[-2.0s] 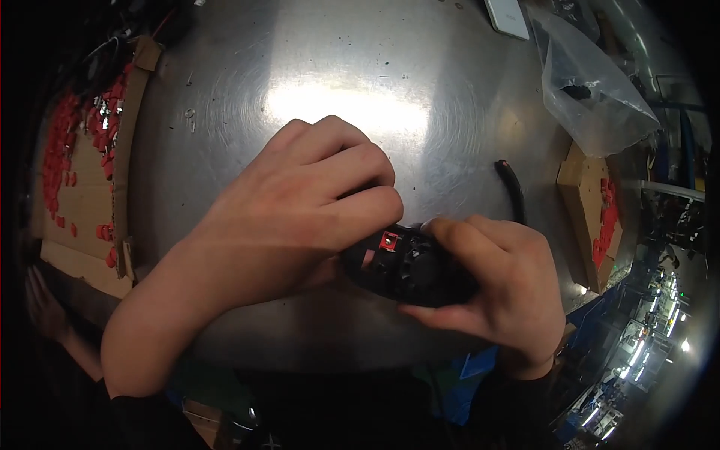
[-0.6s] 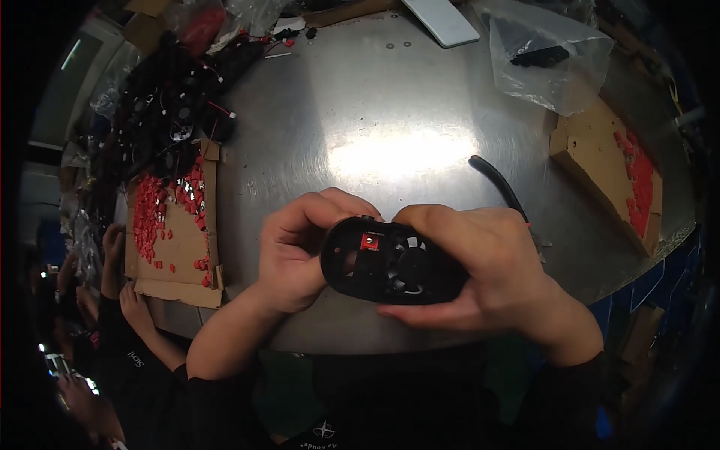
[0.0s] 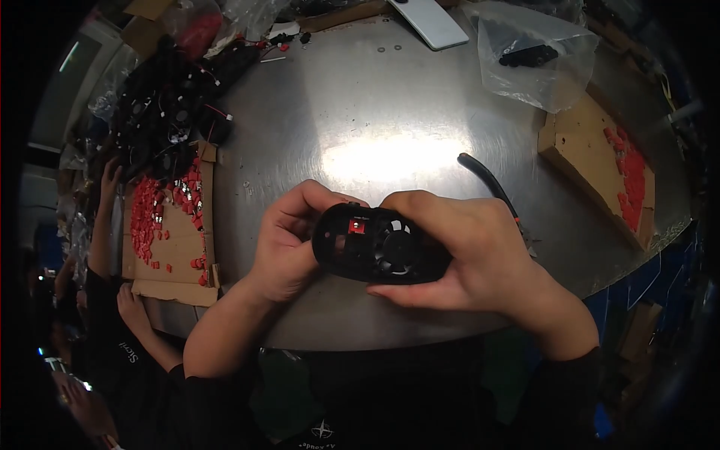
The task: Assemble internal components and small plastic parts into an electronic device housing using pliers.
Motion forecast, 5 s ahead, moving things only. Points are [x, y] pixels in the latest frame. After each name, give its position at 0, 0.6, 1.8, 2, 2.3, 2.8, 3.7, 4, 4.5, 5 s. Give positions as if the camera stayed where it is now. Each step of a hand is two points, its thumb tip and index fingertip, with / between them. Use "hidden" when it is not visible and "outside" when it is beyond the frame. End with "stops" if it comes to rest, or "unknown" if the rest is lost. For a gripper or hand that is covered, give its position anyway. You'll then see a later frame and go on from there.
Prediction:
black oval fan housing with red switch: [380, 244] [382, 237] [358, 230] [364, 229] [358, 221] [384, 227] [416, 213] [390, 225] [390, 236] [371, 236]
small red plastic clip: hidden hidden hidden hidden hidden hidden hidden [437, 121] [427, 130] [360, 224]
left hand: [342, 241]/[337, 212] [335, 216]/[346, 205] [355, 264]/[358, 210] [363, 273]/[354, 205] [362, 257]/[356, 197] [376, 254]/[363, 211] [413, 236]/[395, 192] [380, 255]/[365, 207] [379, 267]/[362, 214] [383, 267]/[367, 211]
right hand: [383, 288]/[388, 214] [387, 275]/[395, 213] [372, 263]/[389, 216] [363, 262]/[392, 216] [365, 254]/[385, 204] [609, 161]/[605, 138] [541, 121]/[546, 102] [453, 129]/[445, 114] [437, 135]/[434, 126] [379, 227]/[364, 212]

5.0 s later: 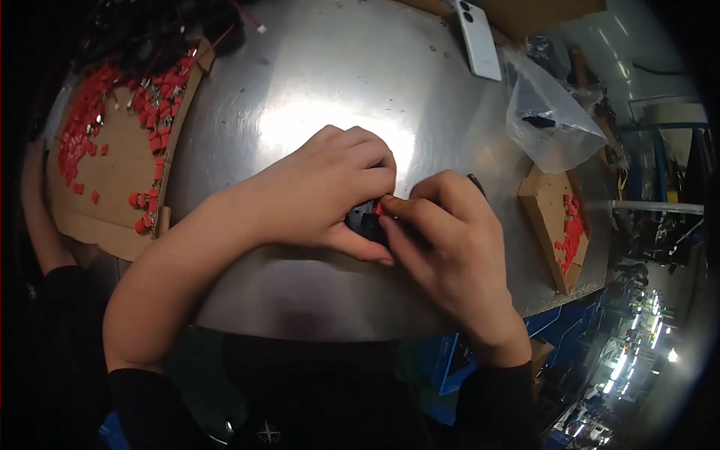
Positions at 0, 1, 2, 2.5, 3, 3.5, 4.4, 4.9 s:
black oval fan housing with red switch: [374, 222] [385, 226] [384, 228] [393, 227] [392, 225] [406, 223] stops
black-handled cutting pliers: [476, 183] [476, 183] [476, 183] [485, 234] [480, 226] [548, 275] [450, 233] [442, 230]
left hand: [376, 257]/[376, 195] [376, 251]/[381, 193] [380, 254]/[372, 199] [366, 258]/[369, 195] [376, 252]/[367, 190] [389, 250]/[383, 188] [389, 251]/[381, 194] [392, 246]/[380, 187]
right hand: [395, 217]/[393, 199] [404, 225]/[405, 212] [421, 223]/[410, 205] [457, 270]/[480, 177] [468, 261]/[489, 177] [546, 263]/[555, 232] [608, 326]/[544, 136] [619, 276]/[484, 114]

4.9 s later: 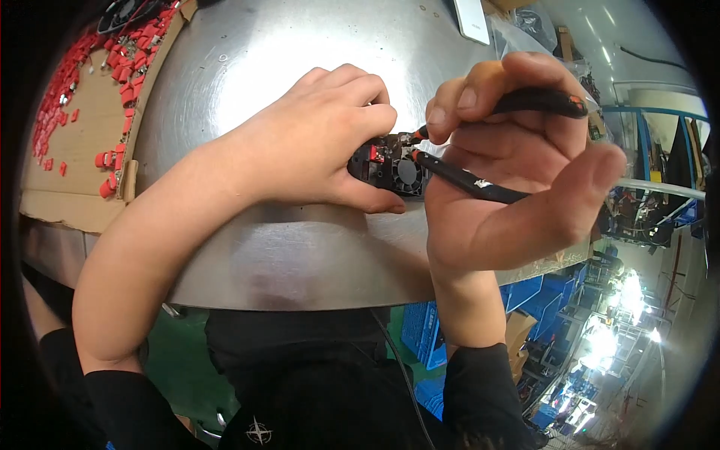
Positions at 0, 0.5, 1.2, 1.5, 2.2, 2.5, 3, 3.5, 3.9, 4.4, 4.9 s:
black-handled cutting pliers: [461, 148] [478, 165] [555, 158] [565, 147] [489, 130] [481, 179] [461, 187] [484, 164] [471, 234] [521, 177] [526, 197]
small red plastic clip: [376, 153] [376, 154] hidden hidden [384, 165] [385, 162] [389, 167] [392, 167] [395, 166] [386, 163] hidden
left hand: [385, 197]/[370, 134] [382, 202]/[379, 135] [388, 206]/[381, 145] [379, 207]/[387, 145] [388, 211]/[387, 142] [379, 204]/[384, 139] [388, 204]/[386, 145] [396, 202]/[391, 147] [405, 201]/[387, 149] [399, 208]/[380, 149] [384, 198]/[391, 153]
right hand: [648, 196]/[499, 32] [628, 191]/[447, 107] [620, 166]/[522, 203] [618, 141]/[531, 195] [649, 215]/[547, 90] [583, 340]/[584, 137] [599, 321]/[536, 138] [631, 179]/[517, 117] [545, 334]/[488, 201] [627, 267]/[584, 161] [573, 239]/[506, 130]

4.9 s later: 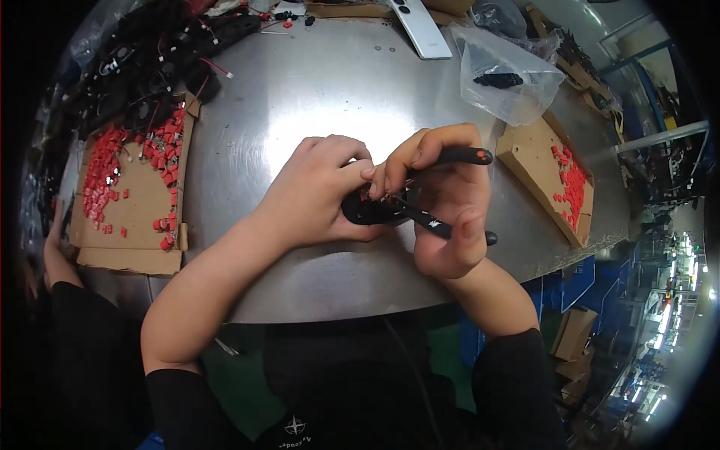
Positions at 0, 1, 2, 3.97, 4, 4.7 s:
black oval fan housing with red switch: [375, 207] [375, 198] [394, 193] [389, 197] [391, 196] [401, 193]
black-handled cutting pliers: [419, 200] [415, 202] [420, 176] [396, 164] [396, 163] [406, 155]
left hand: [374, 225]/[369, 187] [376, 222]/[358, 188] [399, 219]/[376, 187] [391, 220]/[394, 184] [392, 219]/[394, 183] [390, 220]/[390, 172]
right hand: [474, 223]/[422, 147] [422, 224]/[401, 168] [464, 162]/[416, 133] [441, 115]/[390, 153] [442, 115]/[391, 154] [446, 122]/[395, 167]

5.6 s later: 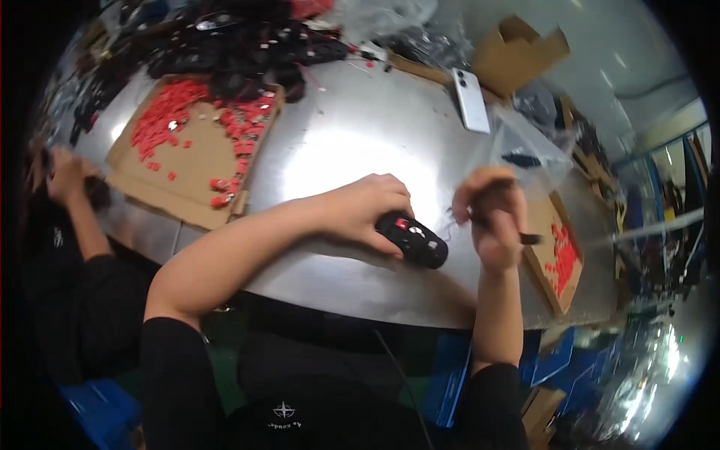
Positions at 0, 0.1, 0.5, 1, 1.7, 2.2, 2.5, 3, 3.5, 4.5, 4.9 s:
black oval fan housing with red switch: [413, 240] [408, 235] [415, 202] [413, 219] [386, 232] [404, 245] [406, 248] [406, 246] [415, 235] [393, 240] [393, 246]
black-handled cutting pliers: [486, 214] [449, 194] hidden hidden [480, 217] [451, 247] [446, 247] [443, 247] [441, 261] [451, 254] [445, 243]
small red plastic clip: [402, 224] [397, 220] hidden hidden [390, 237] [404, 250] [406, 252] [406, 251] [403, 250] [398, 248] [398, 252]
left hand: [389, 254]/[406, 218] [387, 253]/[406, 214] [408, 188]/[426, 165] [399, 227]/[422, 155] [389, 253]/[396, 213] [399, 265]/[400, 228] [397, 265]/[402, 229] [398, 263]/[399, 231] [402, 253]/[390, 229] [387, 255]/[387, 235] [384, 260]/[387, 246]
right hand: [490, 206]/[469, 181] [437, 201]/[445, 179] [428, 206]/[437, 190] [409, 222]/[408, 202] [503, 209]/[495, 172] [475, 240]/[453, 208] [476, 240]/[447, 207] [474, 240]/[443, 206] [456, 263]/[435, 239] [495, 295]/[427, 227] [502, 266]/[430, 218]

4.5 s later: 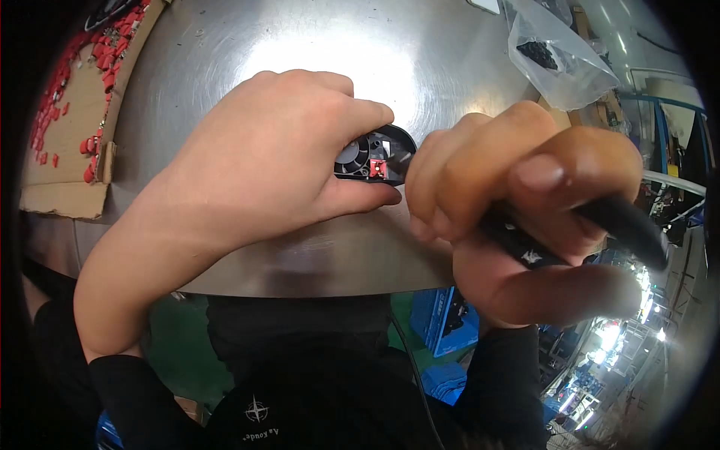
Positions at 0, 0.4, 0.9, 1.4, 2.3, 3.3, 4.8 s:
black oval fan housing with red switch: [369, 155] [369, 167] [373, 187] [358, 190] [302, 25] hidden hidden
black-handled cutting pliers: [523, 225] [502, 193] [557, 226] [521, 228] [521, 58] [495, 111] [495, 111]
small red plastic clip: [378, 169] [380, 177] [381, 193] [371, 193] hidden hidden hidden
left hand: [359, 182]/[358, 147] [354, 192]/[357, 168] [367, 211]/[392, 154] [365, 213]/[383, 157] outside/[364, 12] unknown
right hand: [613, 365]/[534, 184] [640, 302]/[506, 135] [652, 292]/[543, 188] [615, 400]/[382, 174] [398, 63]/[443, 22] [366, 84]/[394, 25] [462, 15]/[444, 15]

